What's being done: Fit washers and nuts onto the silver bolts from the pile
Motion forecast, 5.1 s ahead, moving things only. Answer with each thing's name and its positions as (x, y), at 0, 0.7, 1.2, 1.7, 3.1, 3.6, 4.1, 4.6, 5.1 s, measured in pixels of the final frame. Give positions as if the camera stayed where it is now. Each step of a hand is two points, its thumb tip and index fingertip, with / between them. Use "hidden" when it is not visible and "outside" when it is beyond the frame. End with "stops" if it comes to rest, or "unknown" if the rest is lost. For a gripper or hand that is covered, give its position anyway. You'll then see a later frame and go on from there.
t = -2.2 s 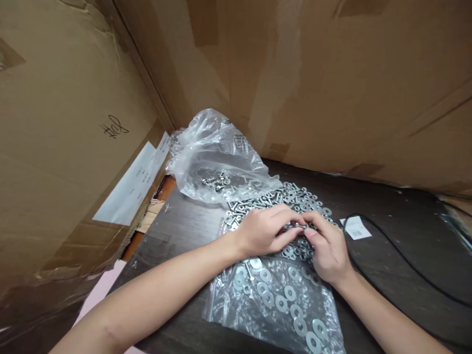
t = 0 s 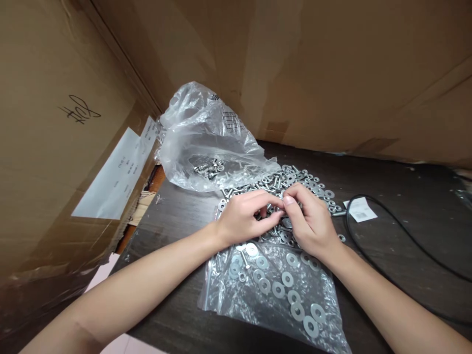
silver bolt with washer and nut: (283, 208) (286, 209) (286, 206) (278, 197) (306, 239) (321, 232) (319, 277) (319, 261) (324, 283)
left hand: (280, 212)/(284, 209) (283, 214)/(290, 213) (282, 213)/(286, 208) (276, 201)/(278, 195) (318, 244)/(305, 241) (319, 237)/(314, 231) (329, 288)/(309, 280) (314, 277)/(330, 280) (328, 281)/(304, 273)
right hand: (288, 196)/(287, 207) (290, 195)/(294, 224) (289, 199)/(300, 226) (285, 202)/(283, 198) (313, 231)/(321, 245) (329, 223)/(325, 254) (317, 286)/(317, 278) (314, 243)/(327, 285) (320, 295)/(318, 280)

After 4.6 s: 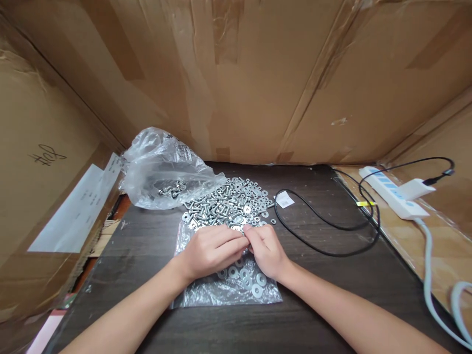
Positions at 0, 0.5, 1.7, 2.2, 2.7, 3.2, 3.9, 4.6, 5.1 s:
silver bolt with washer and nut: (246, 235) (245, 245) (242, 252) (244, 236) (243, 240) (246, 239) (242, 244) (246, 238) (245, 256)
left hand: (242, 245)/(250, 243) (244, 242)/(237, 246) (243, 251)/(235, 254) (238, 241)/(246, 237) (245, 244)/(243, 248) (244, 243)/(246, 240) (244, 242)/(239, 245) (241, 243)/(247, 242) (244, 258)/(240, 260)
right hand: (243, 224)/(256, 252) (239, 250)/(243, 245) (238, 253)/(245, 257) (243, 222)/(255, 249) (243, 238)/(246, 244) (247, 225)/(253, 253) (238, 249)/(243, 247) (243, 223)/(258, 248) (239, 262)/(247, 258)

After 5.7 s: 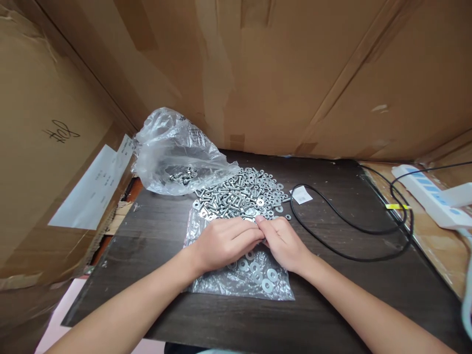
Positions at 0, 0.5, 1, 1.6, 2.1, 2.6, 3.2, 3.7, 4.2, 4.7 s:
silver bolt with washer and nut: (262, 234) (256, 245) (259, 230) (261, 232) (254, 220) (254, 219) (255, 222) (257, 230) stops
left hand: (257, 238)/(262, 237) (260, 244)/(249, 249) (261, 233)/(258, 232) (256, 237)/(263, 234) (249, 223)/(251, 219) (249, 221)/(249, 218) (252, 225)/(253, 222) (258, 238)/(258, 236) (260, 236)/(257, 236) (261, 234)/(260, 232)
right hand: (256, 217)/(272, 242) (255, 254)/(259, 247) (261, 226)/(266, 241) (255, 215)/(266, 248) (258, 219)/(263, 232) (258, 224)/(257, 217) (261, 223)/(259, 225) (258, 230)/(262, 235) (257, 238)/(261, 235) (260, 225)/(270, 244)

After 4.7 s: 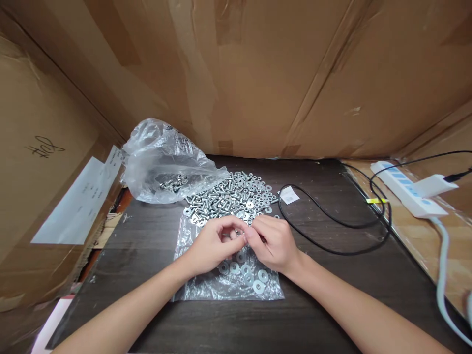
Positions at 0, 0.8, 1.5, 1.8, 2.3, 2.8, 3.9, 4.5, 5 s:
silver bolt with washer and nut: (246, 234) (241, 224) (247, 192) (251, 202) (238, 185) (239, 190) (228, 178) (229, 181) (227, 183)
left hand: (249, 236)/(248, 235) (239, 223)/(237, 223) (249, 195)/(244, 192) (251, 204)/(248, 202) (241, 188)/(238, 187) (243, 192)/(240, 193) (229, 181)/(227, 179) (229, 184)/(228, 183) (227, 185)/(227, 185)
right hand: (246, 228)/(258, 246) (243, 229)/(247, 226) (248, 198)/(249, 199) (250, 206)/(249, 206) (247, 208)/(247, 213) (207, 296)/(192, 288) (215, 271)/(204, 239) (214, 270)/(206, 237) (218, 257)/(215, 224)

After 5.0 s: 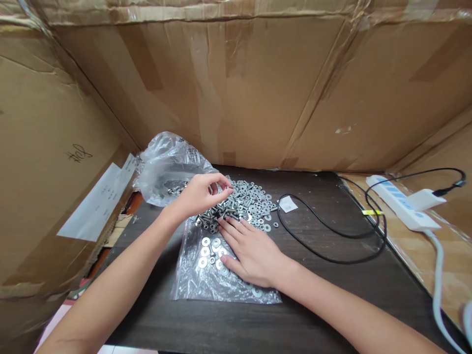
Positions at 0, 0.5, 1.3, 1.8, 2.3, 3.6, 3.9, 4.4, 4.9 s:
silver bolt with washer and nut: (230, 189) (236, 190) (252, 211) (253, 212) (250, 209) (254, 219) (254, 213) stops
left hand: (230, 190)/(230, 191) (237, 192)/(236, 191) (250, 216)/(250, 211) (250, 216)/(252, 213) (247, 212)/(248, 209) (251, 226)/(256, 222) (252, 214)/(251, 214) (253, 218)/(255, 215) (253, 214)/(253, 212)
right hand: (219, 257)/(218, 227) (236, 231)/(227, 219) (252, 213)/(252, 217) (258, 207)/(263, 226) (258, 209)/(255, 214) (256, 209)/(261, 232) (254, 216)/(253, 217) (257, 206)/(259, 229) (258, 205)/(258, 225)

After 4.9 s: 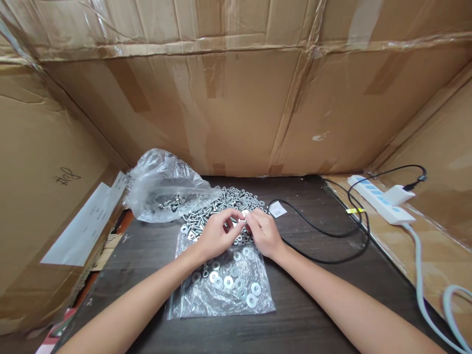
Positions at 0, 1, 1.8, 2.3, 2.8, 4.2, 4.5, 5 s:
left hand: (243, 222)/(243, 221) (242, 227)/(245, 224) (244, 229)/(248, 227) (247, 224)/(247, 229) (245, 233)/(247, 229) (243, 224)/(247, 222) stops
right hand: (247, 214)/(249, 233) (247, 215)/(252, 234) (247, 216)/(255, 236) (246, 223)/(248, 225) (246, 219)/(257, 237) (251, 209)/(250, 233) (246, 225)/(246, 226) (248, 213)/(255, 235)

